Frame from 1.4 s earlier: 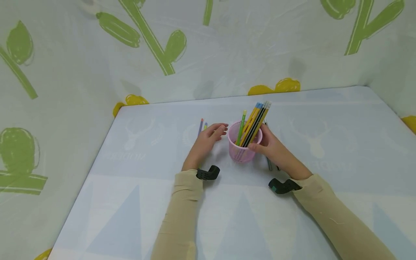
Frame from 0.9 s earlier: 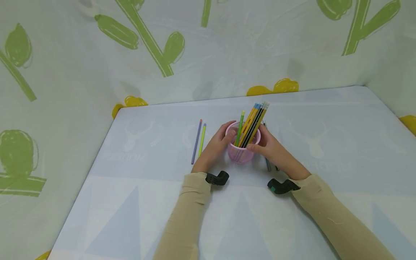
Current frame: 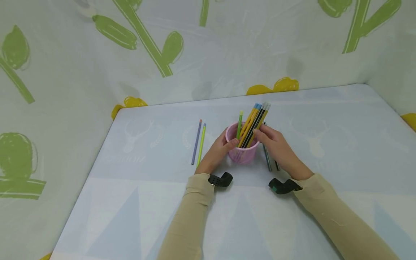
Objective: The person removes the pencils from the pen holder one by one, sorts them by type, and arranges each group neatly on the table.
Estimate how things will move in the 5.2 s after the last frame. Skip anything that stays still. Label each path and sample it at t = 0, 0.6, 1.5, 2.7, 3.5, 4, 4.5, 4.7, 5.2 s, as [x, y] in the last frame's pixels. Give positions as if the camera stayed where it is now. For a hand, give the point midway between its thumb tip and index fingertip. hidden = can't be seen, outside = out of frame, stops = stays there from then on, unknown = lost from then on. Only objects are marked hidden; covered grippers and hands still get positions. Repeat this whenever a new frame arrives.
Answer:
gold striped pencil: [259, 127] [268, 122] [294, 123] [279, 141] [274, 128] stops
right hand: [252, 128] [261, 124] [295, 109] [275, 127] [277, 123] [267, 122] [252, 129] [250, 132] [250, 132]

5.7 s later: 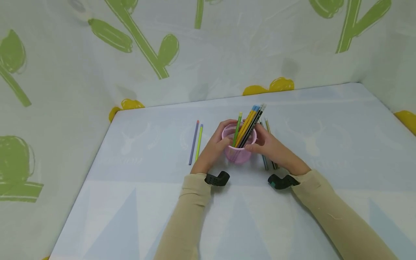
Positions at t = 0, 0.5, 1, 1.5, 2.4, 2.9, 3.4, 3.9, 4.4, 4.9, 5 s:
green pencil: [237, 130] [242, 130] [237, 133] [216, 129] [186, 136] [188, 139] [190, 142] stops
left hand: [232, 131] [241, 134] [236, 133] [213, 126] [186, 127] [188, 134] [189, 136] [191, 127] [207, 122] [221, 125] [223, 126]

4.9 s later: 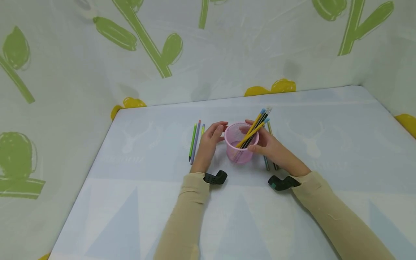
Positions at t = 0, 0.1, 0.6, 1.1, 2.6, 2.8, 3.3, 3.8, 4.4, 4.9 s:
black and silver striped pencil: hidden hidden hidden [258, 129] [290, 125] [291, 127] [287, 133] [288, 138] [287, 141] [283, 136]
left hand: [223, 124] [226, 125] [233, 129] stops
right hand: [245, 134] [245, 134] [246, 133] [249, 129] [287, 112] [286, 113] [280, 121] [279, 127] [278, 129] [279, 126]

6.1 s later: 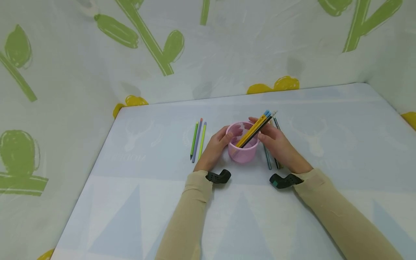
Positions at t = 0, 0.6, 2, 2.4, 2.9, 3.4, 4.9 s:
yellow pencil with blue cap: hidden hidden [253, 129] [252, 129] [251, 127] [245, 124] [181, 123]
left hand: [235, 129] [235, 129] [249, 133] [248, 136] [246, 136] [242, 131] [180, 117]
right hand: [252, 126] [246, 130] stops

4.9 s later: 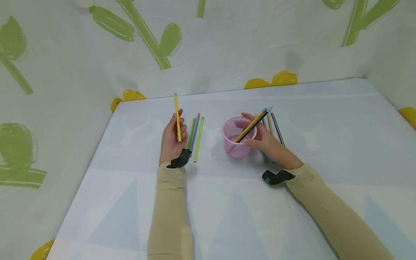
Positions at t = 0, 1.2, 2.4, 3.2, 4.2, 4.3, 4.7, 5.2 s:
yellow pencil with blue cap: [177, 118] [187, 127] [190, 132] stops
left hand: [177, 112] [187, 124] [188, 129] [188, 122] [223, 117] [225, 118] [233, 123] [233, 125]
right hand: [242, 127] [243, 128] [244, 128] [243, 128] [243, 127] [243, 127] [244, 126] [249, 116]

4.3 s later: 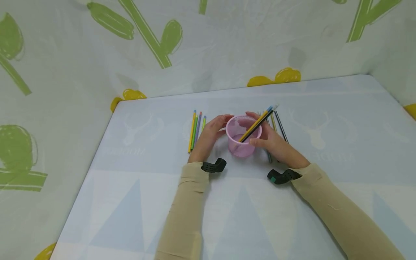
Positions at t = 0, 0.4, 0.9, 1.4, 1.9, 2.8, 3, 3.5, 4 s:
black pencil with white eraser: [259, 125] [259, 125] [261, 123] [273, 115] [292, 112] [296, 120] [295, 121] [291, 124] [289, 130]
left hand: [229, 117] [236, 122] stops
right hand: [247, 126] [247, 125] [254, 115] [273, 104] [295, 100] [293, 105] [291, 109] [287, 114] [288, 117]

